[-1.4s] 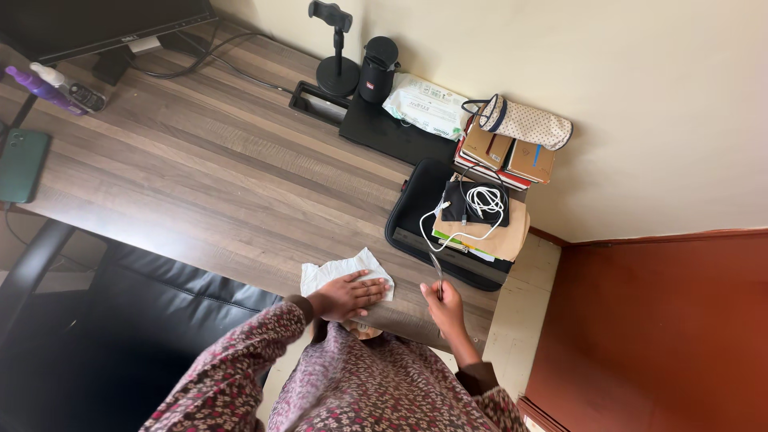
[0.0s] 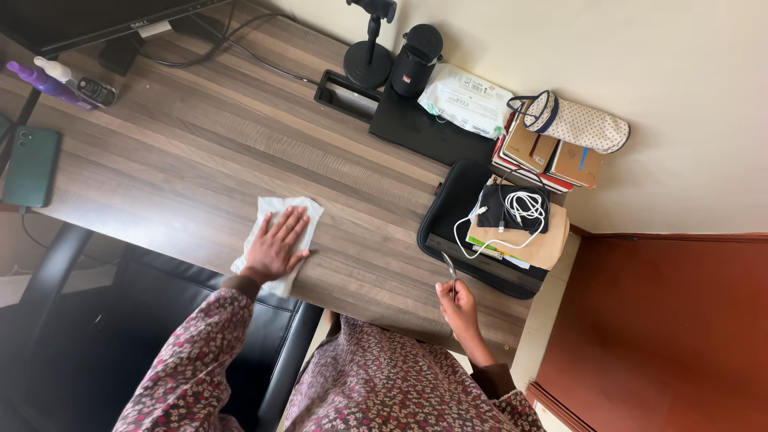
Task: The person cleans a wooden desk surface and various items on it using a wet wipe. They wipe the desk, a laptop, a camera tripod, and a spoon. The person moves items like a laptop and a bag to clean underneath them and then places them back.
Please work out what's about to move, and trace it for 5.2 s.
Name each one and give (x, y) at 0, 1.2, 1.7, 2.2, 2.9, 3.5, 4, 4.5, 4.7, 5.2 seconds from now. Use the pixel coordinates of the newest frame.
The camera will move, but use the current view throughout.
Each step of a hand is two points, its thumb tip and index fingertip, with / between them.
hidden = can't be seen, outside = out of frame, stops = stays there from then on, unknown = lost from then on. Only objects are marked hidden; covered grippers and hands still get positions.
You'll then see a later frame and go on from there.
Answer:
white wet wipe: (278, 242) (389, 189) (337, 161) (281, 137) (345, 249) (219, 232) (261, 208) (304, 155) (273, 137) (208, 168)
metal spoon: (452, 275) (451, 284) (460, 279) (456, 279) (433, 266) (432, 269) (426, 271) (425, 271) (422, 271) (416, 268)
left hand: (308, 252)/(307, 219) (420, 192)/(426, 168) (364, 168)/(371, 141) (305, 135)/(291, 108) (372, 257)/(372, 224) (243, 234)/(238, 203) (290, 187)/(246, 179) (334, 157)/(332, 127) (304, 138)/(301, 109) (225, 145)/(188, 141)
right hand: (439, 288)/(444, 296) (437, 292)/(442, 301) (447, 289)/(451, 297) (441, 291)/(448, 304) (420, 278)/(428, 285) (418, 280)/(425, 286) (413, 283)/(420, 290) (413, 282)/(418, 289) (408, 283)/(414, 290) (405, 283)/(413, 290)

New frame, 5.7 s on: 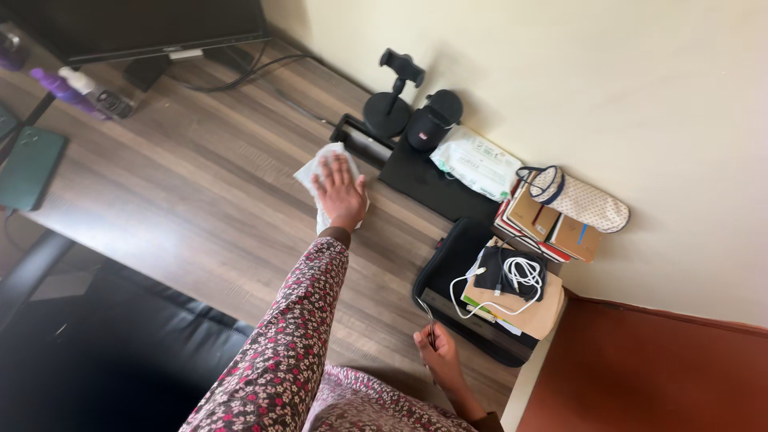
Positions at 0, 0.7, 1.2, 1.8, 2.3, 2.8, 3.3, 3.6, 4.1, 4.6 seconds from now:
white wet wipe: (332, 182) (324, 162) (321, 157) (320, 143) (260, 142) (314, 104) (256, 64) (227, 85) (309, 111) (302, 64)
metal spoon: (430, 322) (422, 299) (417, 294) (417, 290) (415, 289) stops
left hand: (361, 175)/(341, 153) (337, 159)/(335, 135) (347, 143)/(341, 119) (345, 135)/(343, 109) (260, 129)/(264, 117) (318, 120)/(334, 110) (248, 75)/(260, 77) (248, 87)/(244, 67) (347, 135)/(332, 110) (340, 102)/(330, 69)
right hand: (417, 333)/(423, 338) (408, 309)/(413, 318) (403, 303)/(409, 312) (402, 301)/(408, 309) (401, 300)/(408, 309) (401, 301)/(407, 309) (402, 300)/(408, 306) (401, 298)/(406, 306) (395, 298)/(401, 305) (396, 302)/(403, 307)

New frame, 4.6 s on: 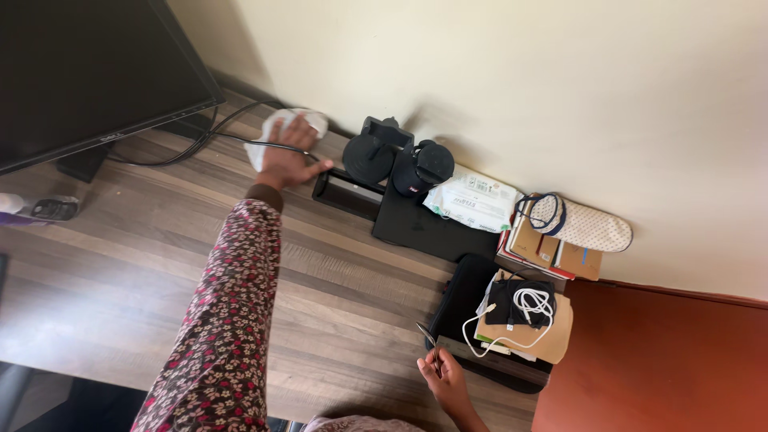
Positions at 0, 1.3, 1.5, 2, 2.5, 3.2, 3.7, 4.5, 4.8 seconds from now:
white wet wipe: (286, 132) (210, 131) (188, 129) (177, 135) (151, 135) (238, 167) (141, 160) (267, 263) (129, 274)
metal spoon: (432, 344) (404, 329) (377, 296) (287, 179) (278, 181) (327, 191) (327, 195) stops
left hand: (330, 163)/(314, 129) (255, 119)/(233, 105) (229, 126)/(212, 108) (220, 147)/(189, 132) (180, 134)/(163, 126) (275, 175)/(250, 155) (167, 172)/(141, 148) (287, 287)/(281, 259) (160, 284)/(134, 266)
right hand: (421, 361)/(428, 364) (395, 349)/(400, 353) (371, 316)/(372, 317) (287, 190)/(270, 176) (275, 191)/(272, 197) (327, 191)/(320, 205) (326, 196)/(328, 215) (327, 200)/(330, 217) (323, 202)/(324, 219)

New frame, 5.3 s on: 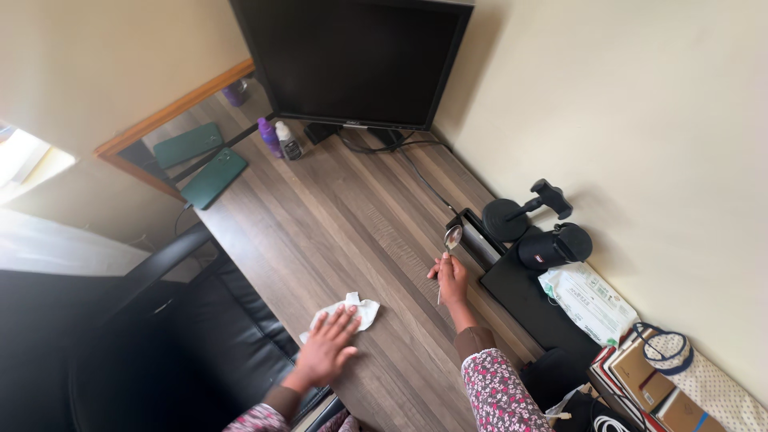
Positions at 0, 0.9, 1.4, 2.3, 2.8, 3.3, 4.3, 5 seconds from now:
white wet wipe: (346, 316) (317, 208) (395, 166) (377, 153) (383, 159) (348, 199) (346, 232) (346, 232)
metal spoon: (449, 252) (451, 253) (451, 253) (453, 250) (454, 250) (446, 245) (363, 368) outside
black leather office chair: (180, 348) (180, 348) (180, 348) (180, 348) (180, 348) (180, 348) (180, 348) outside
left hand: (356, 348)/(357, 315) (353, 227)/(343, 188) (426, 178)/(422, 156) (427, 132)/(418, 134) (402, 169)/(403, 146) (373, 212)/(351, 184) outside outside
right hand: (445, 256)/(440, 272) (449, 256)/(441, 272) (451, 256)/(438, 262) (453, 255)/(442, 267) (453, 256)/(440, 261) (445, 249)/(435, 257) (358, 378)/(356, 386) outside

